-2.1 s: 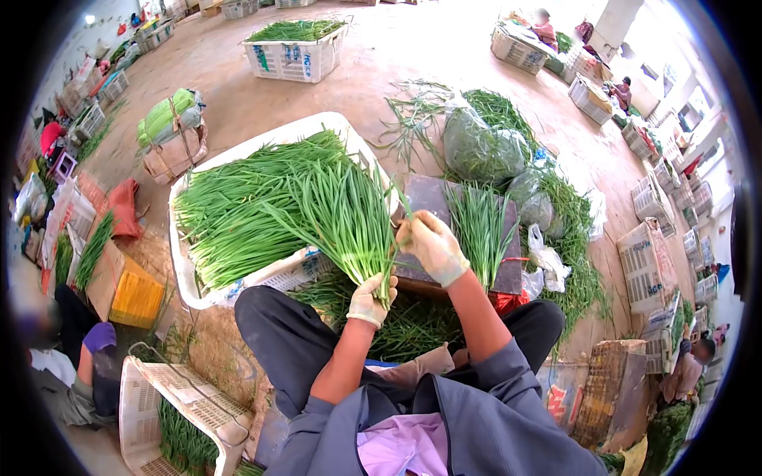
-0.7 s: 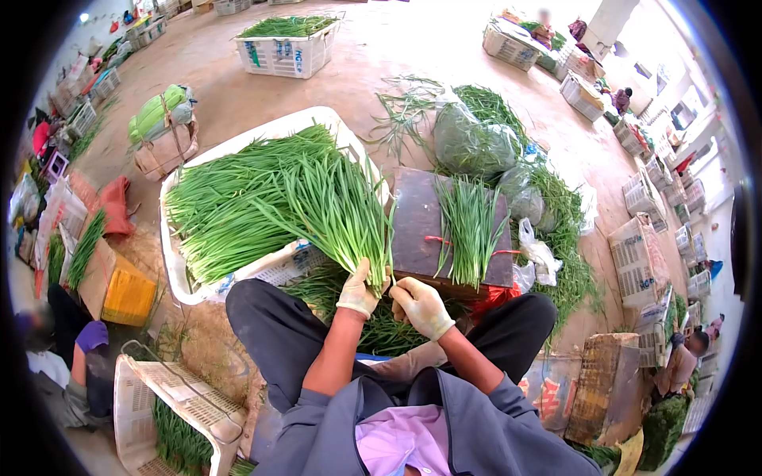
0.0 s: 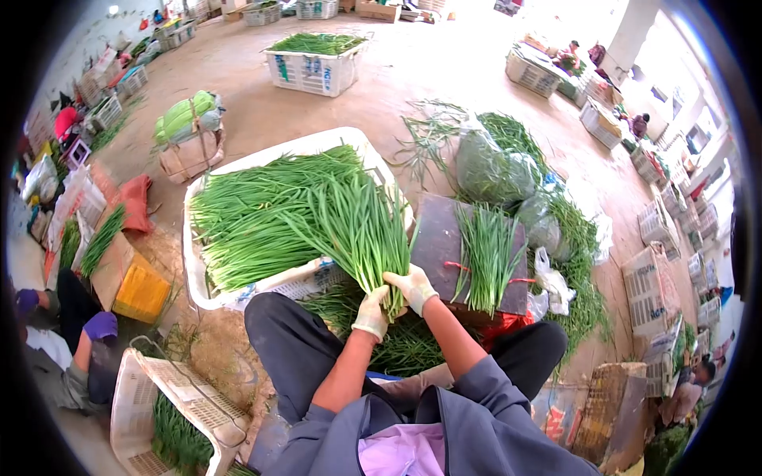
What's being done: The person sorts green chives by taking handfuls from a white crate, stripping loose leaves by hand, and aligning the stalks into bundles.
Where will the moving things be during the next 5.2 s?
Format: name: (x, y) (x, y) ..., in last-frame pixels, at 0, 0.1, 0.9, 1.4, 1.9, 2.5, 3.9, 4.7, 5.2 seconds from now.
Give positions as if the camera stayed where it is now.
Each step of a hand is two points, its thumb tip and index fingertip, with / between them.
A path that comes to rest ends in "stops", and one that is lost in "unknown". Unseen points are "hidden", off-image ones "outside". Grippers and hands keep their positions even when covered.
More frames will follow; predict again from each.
bunch of green chives: (367, 238) (368, 235) (344, 228) (350, 238) stops
left hand: (384, 286)/(394, 279) (379, 285)/(390, 277) (386, 285)/(380, 271) (383, 281)/(385, 266) (377, 280)/(377, 269) (376, 278)/(379, 266) (372, 280)/(382, 269) stops
right hand: (384, 272)/(384, 264) (383, 269)/(387, 257) (356, 271)/(370, 255) (384, 242)/(387, 240) (366, 276)/(375, 267) (387, 274)/(394, 269) (407, 171)/(405, 158) (354, 228)/(357, 229) (388, 183)/(385, 181)

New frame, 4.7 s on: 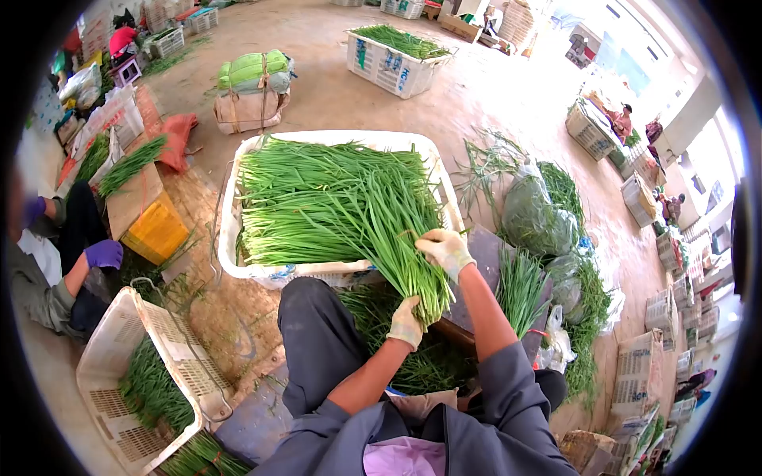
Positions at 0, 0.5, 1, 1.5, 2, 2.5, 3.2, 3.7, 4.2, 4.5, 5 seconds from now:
bunch of green chives: (400, 244) (406, 245) (412, 250) (412, 239) (407, 243) (407, 234) (456, 249) (488, 281) (452, 232) (409, 235) (417, 248)
left hand: (415, 299)/(426, 290) (414, 294)/(426, 285) (400, 277)/(419, 277) (399, 273)/(413, 274) (417, 285)/(420, 279) (402, 278)/(427, 277) (460, 357)/(441, 305) (494, 310)/(493, 285) (479, 247)/(465, 210) (428, 236)/(423, 206) (435, 260)/(435, 224)
right hand: (418, 243)/(419, 243) (482, 216)/(479, 214) (455, 347)/(453, 341) (421, 275)/(427, 273) (449, 376)/(449, 374) (406, 296)/(415, 279) (444, 301)/(470, 276) (490, 303)/(491, 282) (506, 315)/(527, 279) (501, 323)/(514, 301) (478, 319)/(479, 309)

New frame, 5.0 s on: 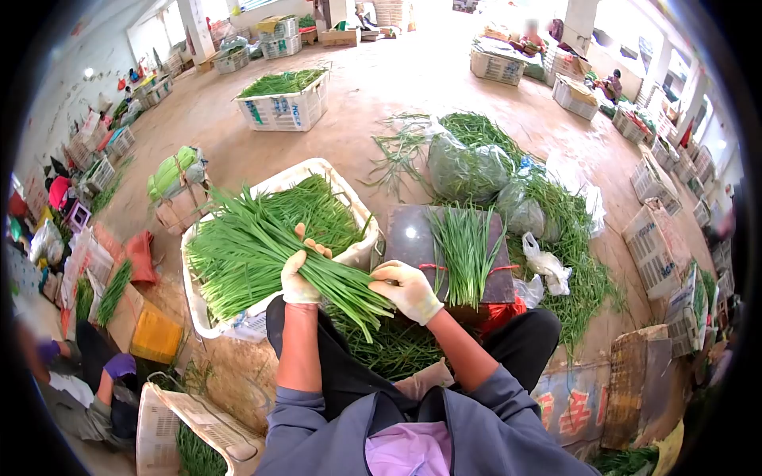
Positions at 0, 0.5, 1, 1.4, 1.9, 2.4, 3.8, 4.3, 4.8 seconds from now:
bunch of green chives: (289, 252) (262, 271) (270, 266) (275, 267) (274, 263) (276, 258) (296, 257) (290, 259) (278, 262)
left hand: (303, 255)/(301, 227) (248, 263)/(247, 236) (257, 256)/(255, 233) (257, 255)/(257, 235) (250, 257)/(260, 246) (254, 254)/(266, 242) (305, 255)/(289, 230) (281, 253)/(273, 235) (253, 255)/(258, 240)
right hand: (376, 285)/(372, 276) (405, 310)/(404, 299) (357, 310)/(363, 303) (355, 301)/(358, 295) (368, 312)/(375, 289) (389, 312)/(385, 298) (366, 270)/(369, 263) (381, 271)/(384, 270) (401, 343)/(400, 308)

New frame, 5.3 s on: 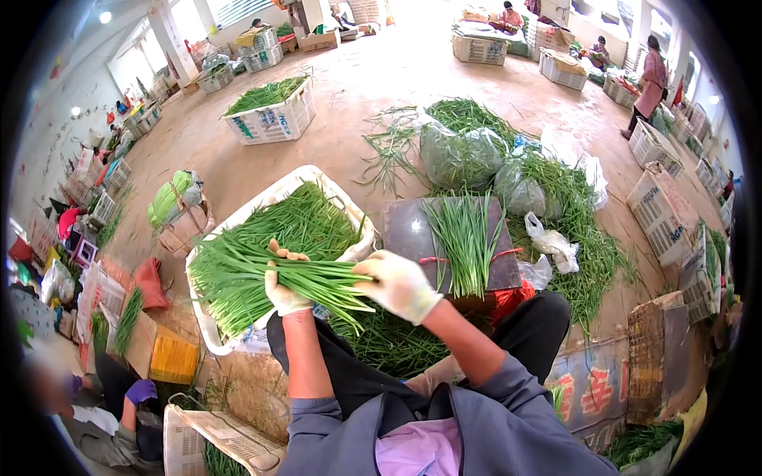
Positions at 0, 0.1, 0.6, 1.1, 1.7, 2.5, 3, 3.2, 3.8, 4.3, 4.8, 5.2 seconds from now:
bunch of green chives: (283, 271) (279, 268) (274, 283) (276, 275) (287, 271) (289, 259) (272, 278) (302, 258) (480, 198) (470, 232) stops
heap of loose chive scraps: (393, 342) (393, 342) (393, 342) (393, 342) (393, 342) (393, 342) (393, 342) (393, 342) (393, 342) (393, 342) (393, 342) (364, 292)
left hand: (270, 266)/(272, 242) (279, 264)/(282, 239) (254, 272)/(253, 250) (271, 270)/(276, 242) (281, 269)/(289, 238) (302, 263)/(301, 238) (245, 262)/(249, 243) (311, 242)/(309, 224) (465, 217)/(448, 212) (425, 272)/(426, 264) (397, 339)/(397, 348) (393, 333)/(374, 335)
right hand: (360, 285)/(359, 273) (343, 291)/(344, 280) (424, 351)/(421, 345) (360, 314)/(347, 285) (348, 298)/(348, 273) (330, 287)/(327, 270) (420, 302)/(425, 283) (372, 315)/(398, 239) (489, 241)/(500, 223) (471, 252)/(499, 235) (421, 329)/(443, 328) (438, 319)/(462, 325)

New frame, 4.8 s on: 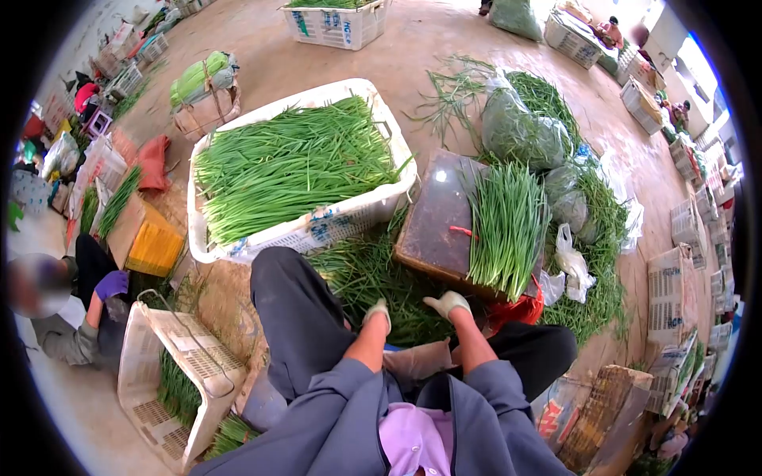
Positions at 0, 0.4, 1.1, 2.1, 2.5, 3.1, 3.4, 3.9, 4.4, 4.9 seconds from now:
heap of loose chive scraps: (387, 292) (390, 309) (387, 313) (380, 321) (384, 297) (431, 252) (460, 105) (432, 100) stops
left hand: (395, 298)/(390, 307) (391, 288)/(370, 282) (351, 251)/(348, 250) (388, 280)/(386, 282) (395, 287)/(389, 271) (428, 205)/(403, 167) (331, 135)/(300, 119) (325, 140)/(314, 132) (318, 142)/(309, 135) (382, 190)/(386, 183)
right hand: (424, 299)/(445, 304) (441, 290)/(460, 305) (432, 293)/(456, 308) (389, 270)/(404, 284) (393, 263)/(388, 273) (447, 186)/(435, 188) (508, 71)/(522, 88) (451, 213)/(452, 220) (495, 205)/(497, 205) (480, 91)/(489, 91)

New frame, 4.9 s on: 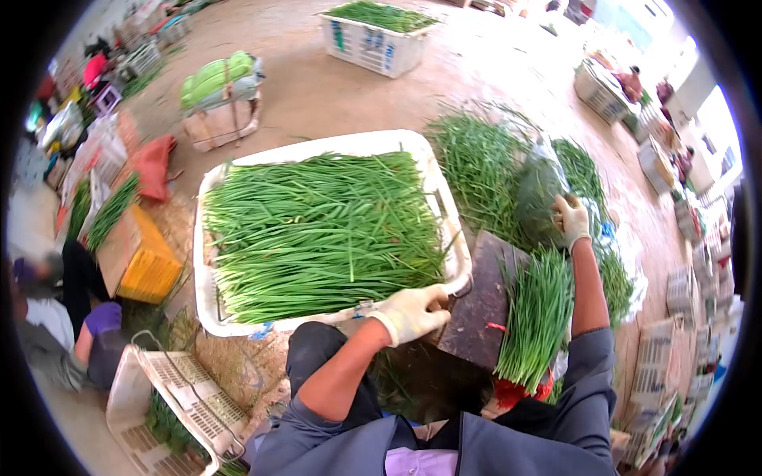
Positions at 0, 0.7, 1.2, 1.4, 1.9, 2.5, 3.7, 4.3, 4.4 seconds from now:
handful of green chives: hidden (299, 252) (303, 255) (296, 251) (292, 263) (282, 272) (285, 270) (291, 244) (300, 236)
left hand: (452, 316)/(453, 300) (250, 281)/(234, 231) (250, 277)/(248, 261) (242, 274)/(241, 260) (251, 280)/(252, 274) (251, 309)/(224, 272) (253, 290)/(242, 274) (253, 284)/(243, 282) (253, 283)/(240, 274)
right hand: (556, 197)/(562, 193) (371, 295)/(371, 285) (372, 293)/(373, 286) (380, 277)/(383, 259) (263, 295)/(238, 252) (262, 302)/(244, 267) (255, 310)/(235, 253) (265, 256)/(271, 232) (271, 247)/(281, 219)

